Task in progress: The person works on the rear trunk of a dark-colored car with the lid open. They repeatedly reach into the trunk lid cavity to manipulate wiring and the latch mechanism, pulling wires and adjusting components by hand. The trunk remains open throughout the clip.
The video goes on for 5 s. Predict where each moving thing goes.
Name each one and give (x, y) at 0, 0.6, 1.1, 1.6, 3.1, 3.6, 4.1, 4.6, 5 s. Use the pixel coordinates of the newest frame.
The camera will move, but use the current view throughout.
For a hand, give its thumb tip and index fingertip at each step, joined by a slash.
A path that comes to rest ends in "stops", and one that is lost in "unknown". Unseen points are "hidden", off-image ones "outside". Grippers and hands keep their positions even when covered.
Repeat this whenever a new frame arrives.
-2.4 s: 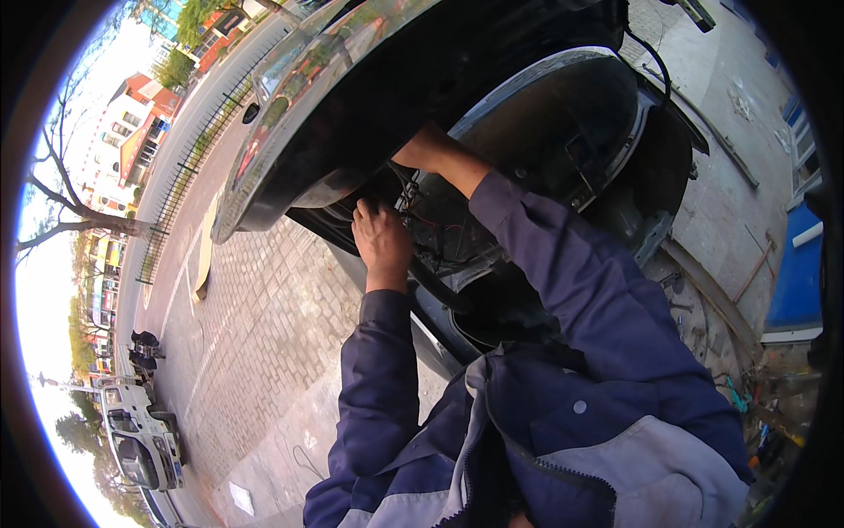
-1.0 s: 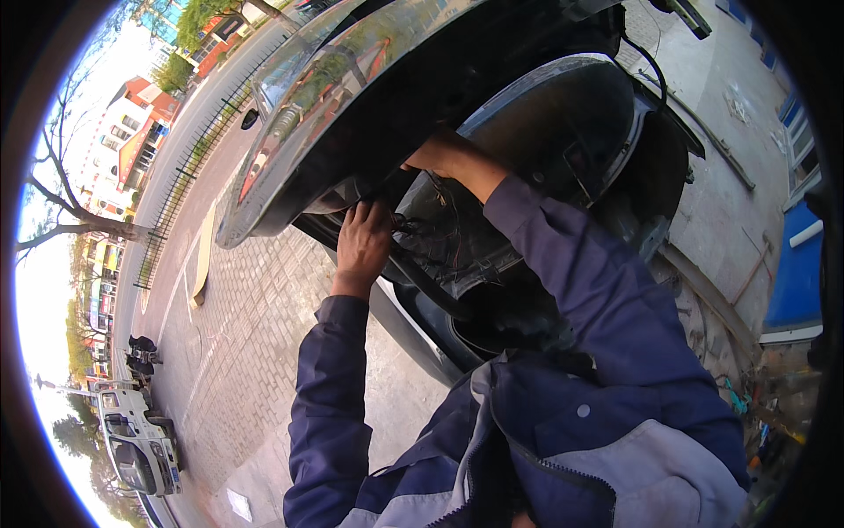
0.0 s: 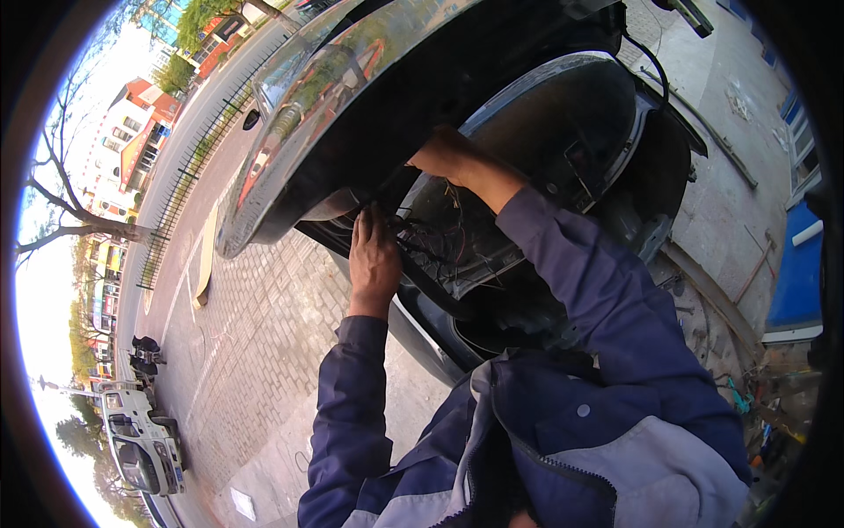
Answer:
dark car trunk lid: (402, 86) (387, 87) (396, 83) (386, 87) (435, 57) (422, 62) (390, 69) (393, 77) (388, 87)
black and red wiring harness: (415, 218) (416, 217) (422, 214) (425, 203) (425, 196) (420, 198) (422, 188) (436, 183) (432, 193)
left hand: (386, 236)/(382, 207) (391, 227)/(385, 199) (388, 222)/(383, 203) (395, 234)/(397, 217) (392, 227)/(399, 207) (376, 228)/(376, 217) (376, 227)/(373, 217) (374, 213)/(371, 203) (410, 232)/(389, 210)
right hand: (396, 130)/(392, 150) (397, 138)/(387, 148) (399, 124)/(397, 144) (412, 124)/(417, 148) (431, 180)/(443, 186) (431, 182)/(439, 190) (428, 160)/(437, 176) (456, 183)/(454, 184) (458, 195)/(455, 200)

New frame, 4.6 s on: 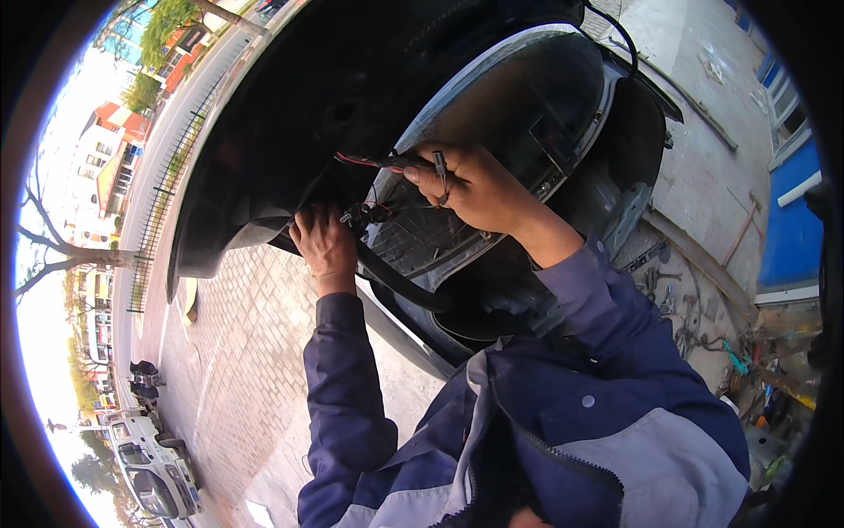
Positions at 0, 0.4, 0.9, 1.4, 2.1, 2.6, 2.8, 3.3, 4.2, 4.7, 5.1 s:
dark car trunk lid: (323, 79) (319, 91) (319, 91) (319, 91) (319, 91) (319, 91) (319, 91) (319, 91) (319, 91) (308, 101) (325, 84)
black and red wiring harness: (393, 178) (392, 188) (395, 180) (392, 200) (418, 192) (418, 197) (424, 189) (428, 199) (417, 202) (399, 221) (395, 219)
left hand: (337, 215)/(333, 205) (375, 230)/(352, 210) (359, 218)/(345, 215) (345, 219)/(337, 215) (358, 263)/(355, 247) (359, 230)/(357, 223) (386, 243)/(367, 219) (400, 261)/(380, 241) (348, 242)/(352, 231) (333, 195)/(341, 172) (367, 203)/(387, 212)
right hand: (407, 179)/(406, 180) (415, 188)/(413, 194) (415, 180)/(409, 181) (420, 200)/(414, 211) (471, 177)/(438, 168) (468, 198)/(435, 197) (481, 187)/(449, 187) (481, 217)/(464, 192) (502, 236)/(493, 218) (470, 275)/(463, 253) (441, 248)/(425, 223)

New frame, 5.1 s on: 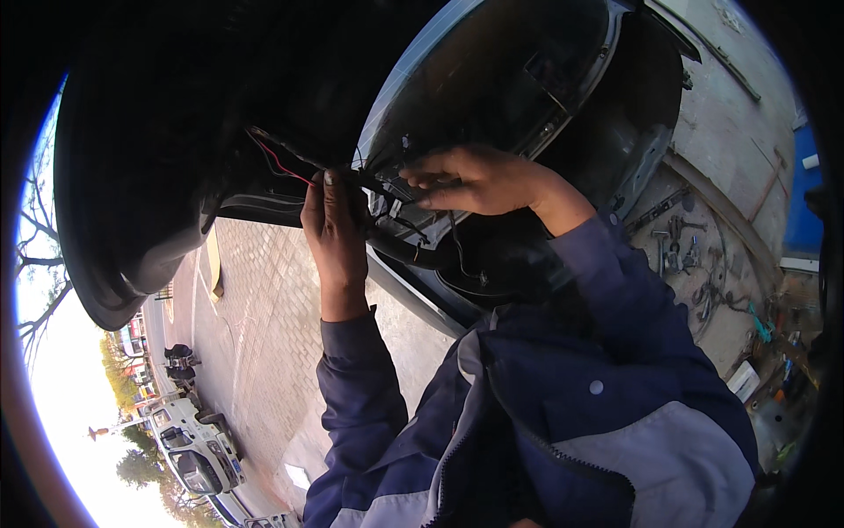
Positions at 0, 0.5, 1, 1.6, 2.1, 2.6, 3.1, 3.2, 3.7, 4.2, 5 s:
dark car trunk lid: (231, 73) (239, 80) (258, 76) (302, 53) (297, 66) (314, 50) (329, 30) (324, 28) (325, 17) (322, 22) (305, 35)
black and red wiring harness: (363, 182) (352, 160) (347, 175) (368, 151) (359, 156) (356, 172) (378, 148) (376, 146) (379, 152) (376, 156) (375, 157)
left hand: (329, 171)/(355, 176) (355, 178)/(358, 177) (357, 196)/(351, 195) (359, 183)/(354, 175) (349, 194)/(344, 179) (412, 215)/(417, 215) (352, 156)/(370, 166) (342, 157)/(363, 164) (327, 170)/(328, 170) (330, 170)/(309, 189) (317, 169)/(275, 198)
right hand: (417, 208)/(403, 180) (249, 123)/(256, 118) (257, 120)/(259, 119) (290, 102)/(294, 100) (296, 95)/(310, 103) (306, 97)/(311, 102) (327, 89)/(319, 90) (326, 91)/(320, 92) (317, 92)/(319, 96) (322, 83)/(333, 87) (303, 82)/(310, 80)

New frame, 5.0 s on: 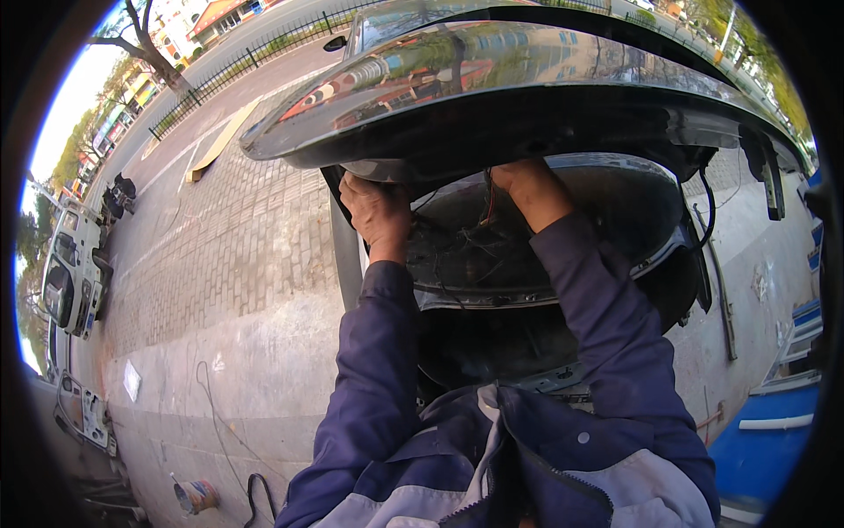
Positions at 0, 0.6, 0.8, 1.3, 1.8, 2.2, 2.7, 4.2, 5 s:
dark car trunk lid: (521, 106) (516, 110) (511, 113) (511, 109) (496, 128) (478, 138) (470, 147) (508, 115) (505, 106)
black and red wiring harness: (455, 218) (443, 214) (428, 205) (441, 209) (469, 223) (472, 231) hidden (448, 214) (445, 229)
left hand: (399, 180)/(351, 169) (395, 202)/(355, 186) (397, 199)/(362, 191) (392, 176)/(358, 186) (393, 204)/(367, 194) (397, 218)/(395, 202) (414, 232)/(420, 197) (416, 203)/(423, 208) (412, 182)/(414, 183)
right hand: (471, 123)/(478, 127) (477, 142)/(476, 136) (471, 140)/(472, 125) (460, 127)/(459, 123) (467, 151)/(472, 167) (465, 154)/(472, 168) (453, 154)/(460, 168) (451, 151)/(453, 171) (447, 147)/(435, 152)

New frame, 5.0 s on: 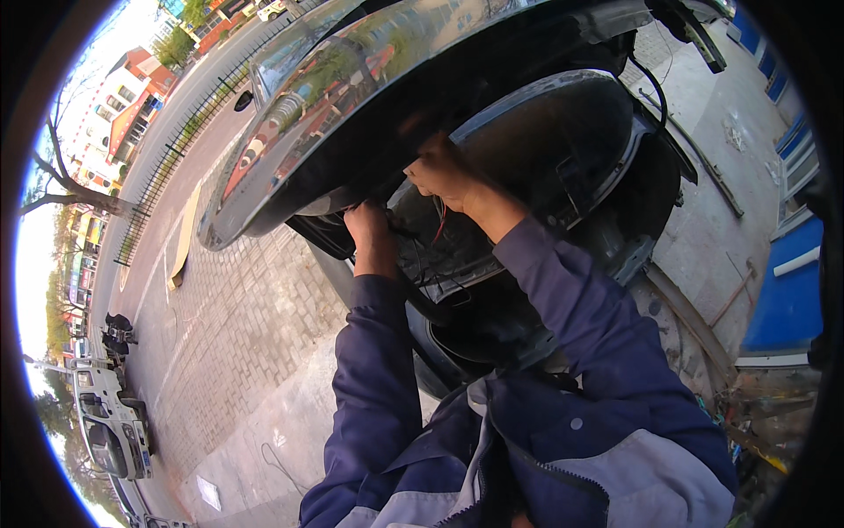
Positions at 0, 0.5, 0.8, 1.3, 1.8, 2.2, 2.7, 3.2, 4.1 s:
dark car trunk lid: (422, 86) (427, 89) (432, 86) (434, 86) (429, 83) (359, 91) (317, 88) (316, 88) (376, 98)
black and red wiring harness: (422, 222) (406, 210) (408, 208) (414, 212) (433, 215) (419, 211) (394, 216) (398, 216) (416, 211)
left hand: (372, 193)/(375, 193) (368, 225)/(349, 216) (383, 212)/(364, 199) (387, 216)/(365, 197) (405, 226)/(413, 204) (362, 238)/(370, 222) (368, 232)/(373, 213) (367, 218)/(367, 214) (375, 199)/(401, 200)
right hand: (387, 148)/(379, 158) (393, 139)/(400, 155) (395, 144)/(405, 161) (394, 150)/(386, 159) (391, 151)/(382, 161) (392, 128)/(385, 136) (346, 137)/(349, 143) (332, 123)/(330, 125) (378, 151)/(382, 160)

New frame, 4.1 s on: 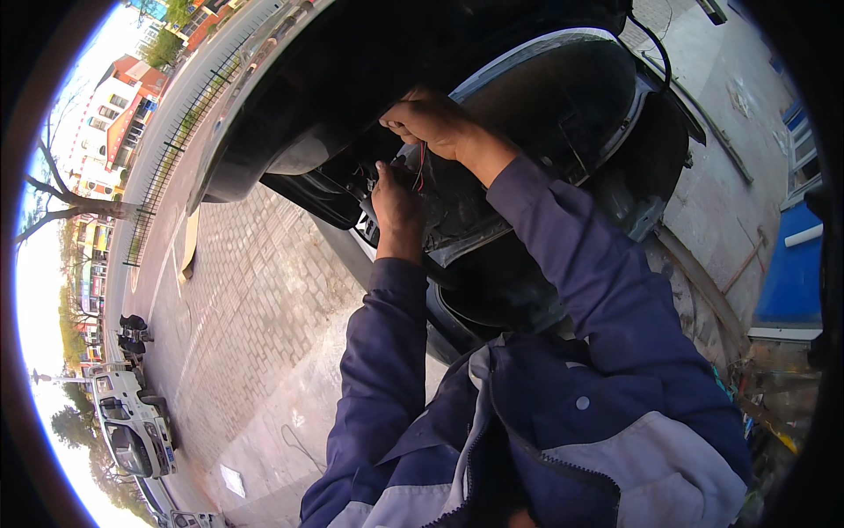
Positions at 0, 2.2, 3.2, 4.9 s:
dark car trunk lid: (363, 59) (419, 65) (402, 27) (448, 52)
left hand: (373, 164)/(400, 163) (391, 174)/(372, 172) (358, 161)/(369, 160) (362, 163)/(367, 153)
right hand: (369, 111)/(374, 119) (391, 110)/(411, 126) (370, 116)/(373, 120) (375, 128)/(377, 116)

